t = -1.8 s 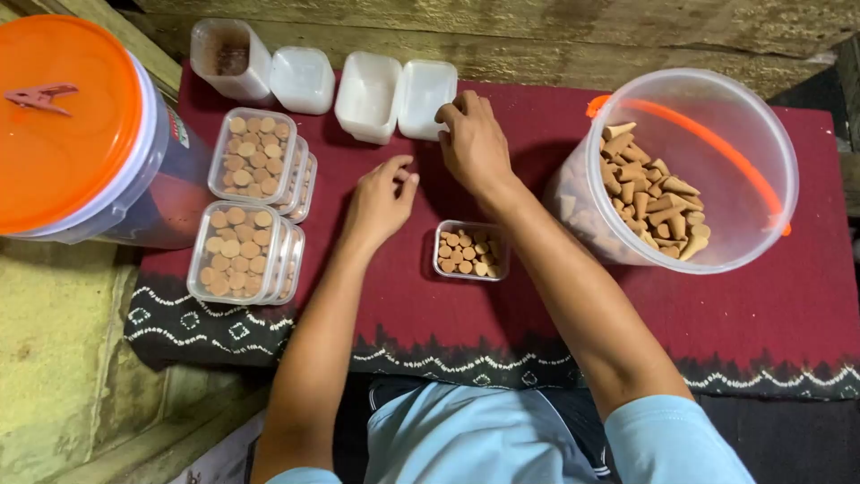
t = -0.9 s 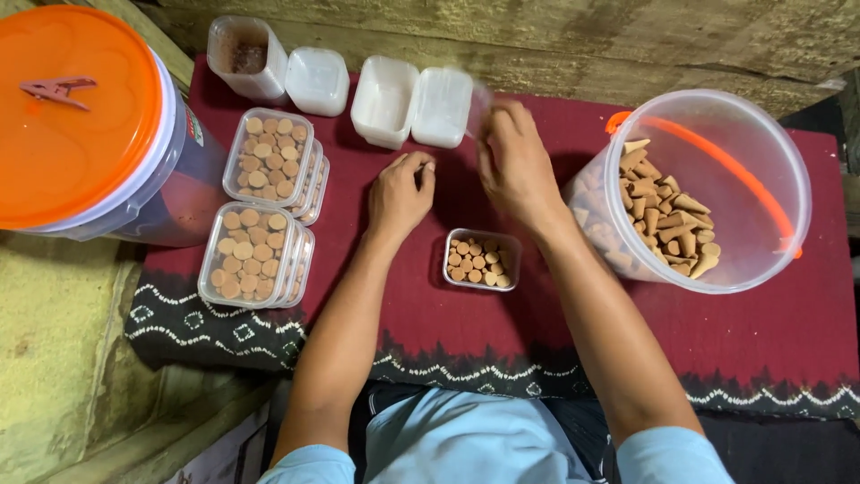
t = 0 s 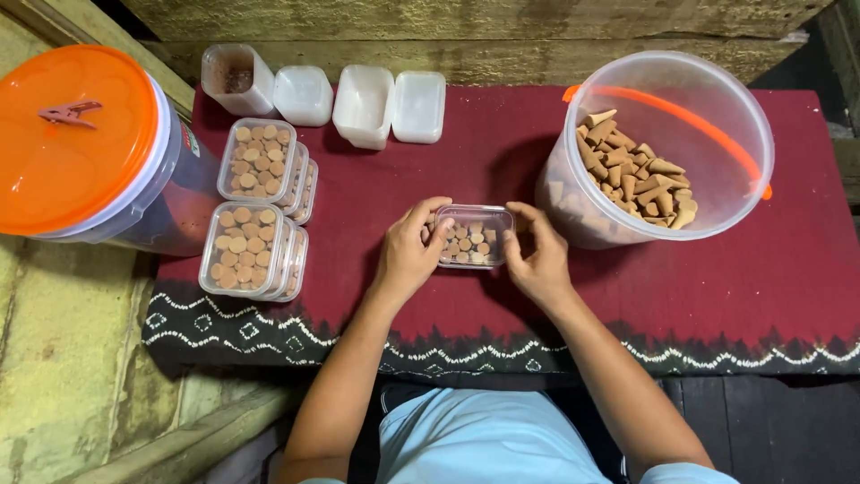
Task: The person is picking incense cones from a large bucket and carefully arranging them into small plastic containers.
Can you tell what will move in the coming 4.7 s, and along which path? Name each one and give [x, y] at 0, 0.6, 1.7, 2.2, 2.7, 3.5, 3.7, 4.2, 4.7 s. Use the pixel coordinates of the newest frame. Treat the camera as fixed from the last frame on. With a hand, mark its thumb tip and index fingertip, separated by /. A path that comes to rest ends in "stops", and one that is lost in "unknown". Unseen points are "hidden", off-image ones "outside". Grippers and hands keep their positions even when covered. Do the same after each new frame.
small clear container filled with incense cones: [469, 242] [465, 242] [465, 244] [467, 254] [473, 214] [473, 192] [477, 199] [473, 190] [475, 176]
clear plastic lid: [473, 234] [465, 240] [465, 241] [469, 250] [476, 220] [475, 197] [477, 203] [473, 184] [475, 167]
left hand: [446, 223]/[448, 201] [436, 225]/[447, 211] [467, 267]/[473, 208] [470, 271]/[448, 194] [482, 236]/[464, 181] [481, 200]/[467, 157] [483, 208]/[471, 169] [450, 165]/[454, 144] [476, 183]/[452, 132]
right hand: [508, 232]/[511, 202] [503, 236]/[494, 211] [482, 257]/[478, 210] [483, 258]/[493, 200] [481, 229]/[499, 165] [486, 204]/[491, 162] [477, 212]/[491, 167] [510, 168]/[494, 141] [481, 184]/[509, 128]

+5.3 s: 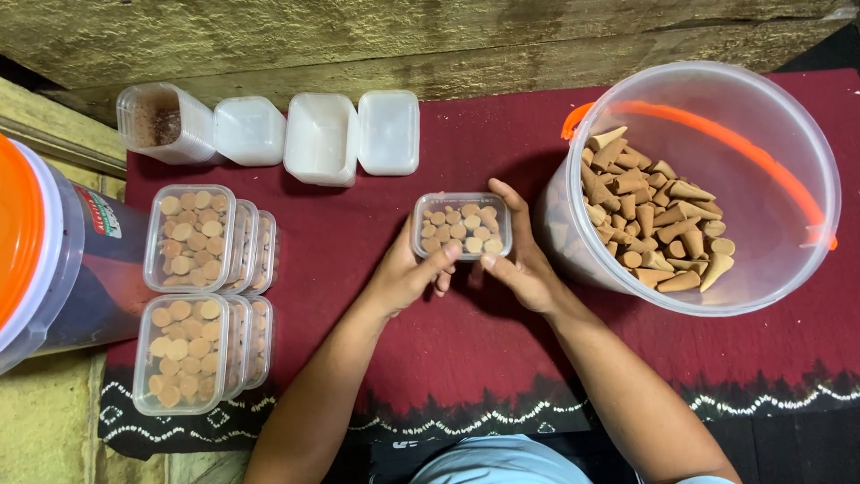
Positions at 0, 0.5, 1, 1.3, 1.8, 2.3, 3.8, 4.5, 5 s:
small clear container filled with incense cones: [461, 227] [462, 229] [462, 248] [471, 255] [472, 253] [465, 253] [457, 265] [453, 264] [469, 255]
clear plastic lid: [461, 226] [462, 227] [462, 253] [471, 263] [472, 261] [467, 258] [457, 266] [453, 265] [469, 258]
left hand: [459, 244]/[448, 198] [434, 236]/[437, 185] [454, 245]/[448, 224] [464, 248]/[454, 238] [436, 242]/[453, 229] [438, 240]/[454, 219] [465, 238]/[444, 235] [431, 223]/[430, 227] [461, 251]/[460, 231]
right hand: [478, 264]/[487, 183] [513, 235]/[507, 178] [485, 237]/[479, 202] [478, 239]/[490, 219] [522, 228]/[490, 203] [487, 234]/[481, 201] [477, 240]/[459, 221] [479, 248]/[467, 209] [494, 224]/[492, 195]

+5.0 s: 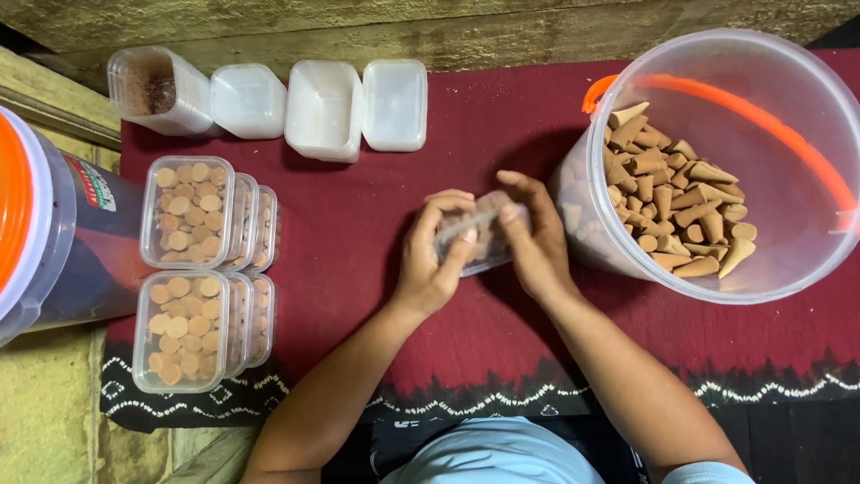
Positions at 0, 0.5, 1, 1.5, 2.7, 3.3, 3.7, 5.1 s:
small clear container filled with incense cones: [478, 234] [472, 237] [475, 226] [473, 251] [478, 223] [480, 224] [478, 223] [467, 218]
clear plastic lid: [478, 238] [472, 241] [476, 228] [473, 255] [478, 224] [480, 226] [478, 223] [467, 216]
left hand: [471, 229]/[470, 209] [464, 222]/[445, 191] [431, 213]/[428, 182] [471, 222]/[471, 189] [481, 228]/[464, 183] [484, 235]/[465, 185] [474, 242]/[468, 182] [458, 230]/[453, 176]
right hand: [505, 203]/[504, 172] [519, 219]/[504, 171] [519, 217]/[502, 179] [520, 221]/[473, 195] [511, 207]/[502, 173] [503, 210]/[500, 174] [492, 223]/[497, 173] [474, 245]/[511, 154]

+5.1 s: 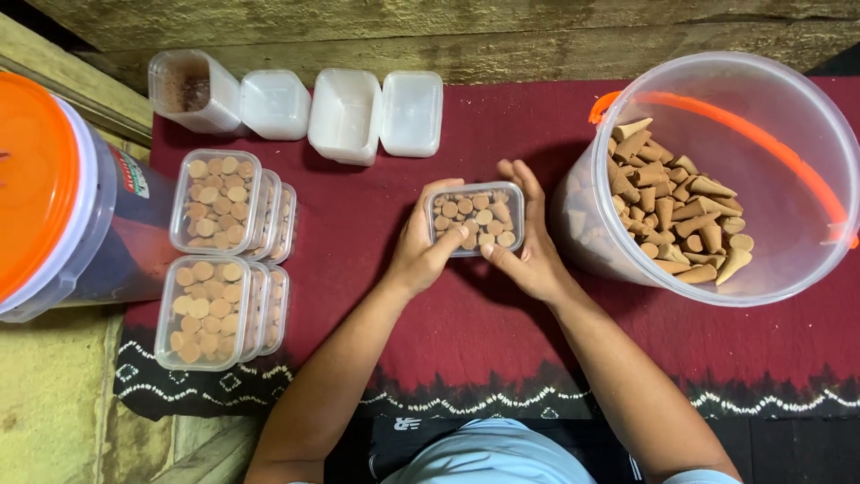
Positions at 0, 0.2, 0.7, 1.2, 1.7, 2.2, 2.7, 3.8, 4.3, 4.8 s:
small clear container filled with incense cones: [474, 219] [473, 208] [446, 231] [407, 265] [270, 241] [169, 212] [165, 205] [329, 269] [410, 301] [412, 292]
clear plastic lid: [474, 218] [473, 207] [446, 229] [407, 263] [271, 238] [170, 210] [166, 202] [330, 268] [410, 301] [412, 290]
left hand: [465, 231]/[462, 180] [468, 221]/[453, 170] [443, 281]/[403, 228] [413, 324]/[355, 271] [284, 321]/[189, 273] [193, 293]/[93, 252] [192, 283]/[89, 240] [297, 357]/[266, 300] [343, 333]/[342, 295] [389, 330]/[380, 270]
right hand: [479, 244]/[517, 160] [491, 229]/[533, 155] [474, 243]/[471, 200] [430, 291]/[435, 212] [310, 264]/[287, 161] [207, 228]/[155, 128] [200, 222]/[140, 121] [327, 283]/[313, 171] [416, 295]/[402, 223] [443, 330]/[454, 243]

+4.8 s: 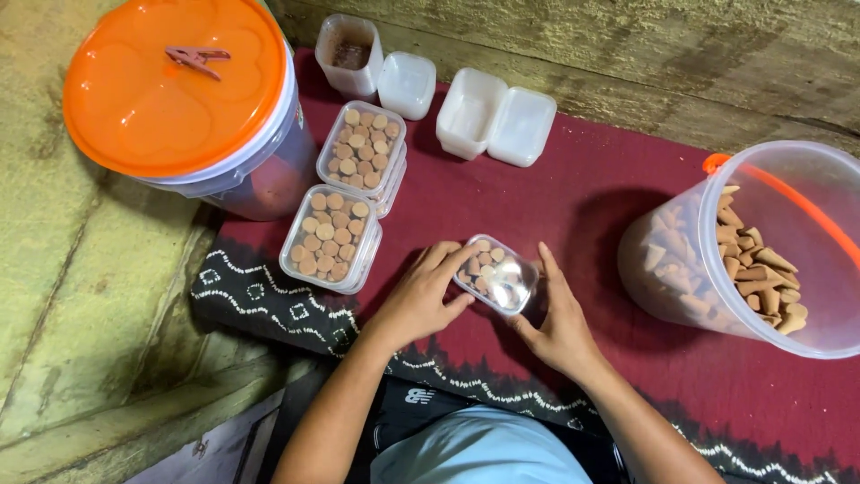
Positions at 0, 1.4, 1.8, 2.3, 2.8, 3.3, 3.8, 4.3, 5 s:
small clear container filled with incense cones: [494, 276] [348, 133] [347, 136] [357, 134] stops
clear plastic lid: [494, 274] [347, 130] [347, 133] [356, 132] stops
small empty clear plastic container: [472, 110] [472, 110] [472, 110] [472, 110] [472, 110] [472, 110] [475, 105] [508, 100] [605, 279]
left hand: [469, 302]/[479, 247] [354, 189]/[308, 126] [356, 187]/[306, 129] [351, 323]/[363, 335] [483, 210]/[450, 151] [470, 142]/[432, 101] [477, 141]/[438, 100] [476, 147]/[439, 103] [555, 276]/[600, 215]
right hand: [509, 318]/[545, 243] [396, 130]/[372, 72] [393, 146]/[375, 77] [532, 278]/[527, 254] [579, 308]/[566, 279] [507, 157]/[501, 134] [488, 139]/[489, 139] [511, 128]/[514, 126] [599, 315]/[628, 269]

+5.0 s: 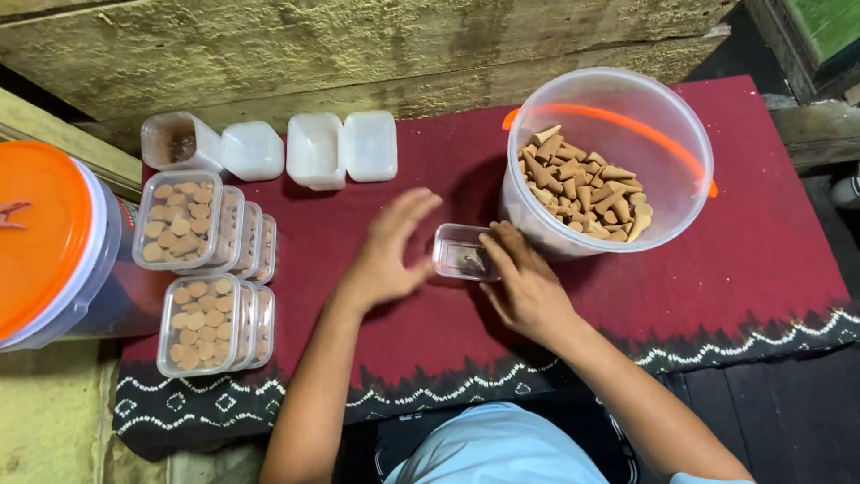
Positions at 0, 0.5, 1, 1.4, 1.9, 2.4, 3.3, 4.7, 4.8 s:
small empty clear plastic container: [466, 253] [463, 277] [447, 270] [447, 272] [445, 283] [443, 278] [453, 284] stops
left hand: [433, 267]/[438, 200] [429, 308]/[440, 252] [434, 310]/[413, 240] [410, 322]/[397, 269] [427, 336]/[390, 280] [436, 332]/[388, 275] [432, 347]/[423, 255] [523, 178]/[565, 164] [523, 181]/[562, 165]
right hand: [486, 284]/[482, 236] [483, 291]/[482, 295] [468, 293]/[463, 271] [475, 297]/[464, 259] [476, 306]/[469, 264] [473, 300]/[475, 253] [521, 335]/[506, 298] [577, 158]/[587, 156] [578, 160]/[587, 159]

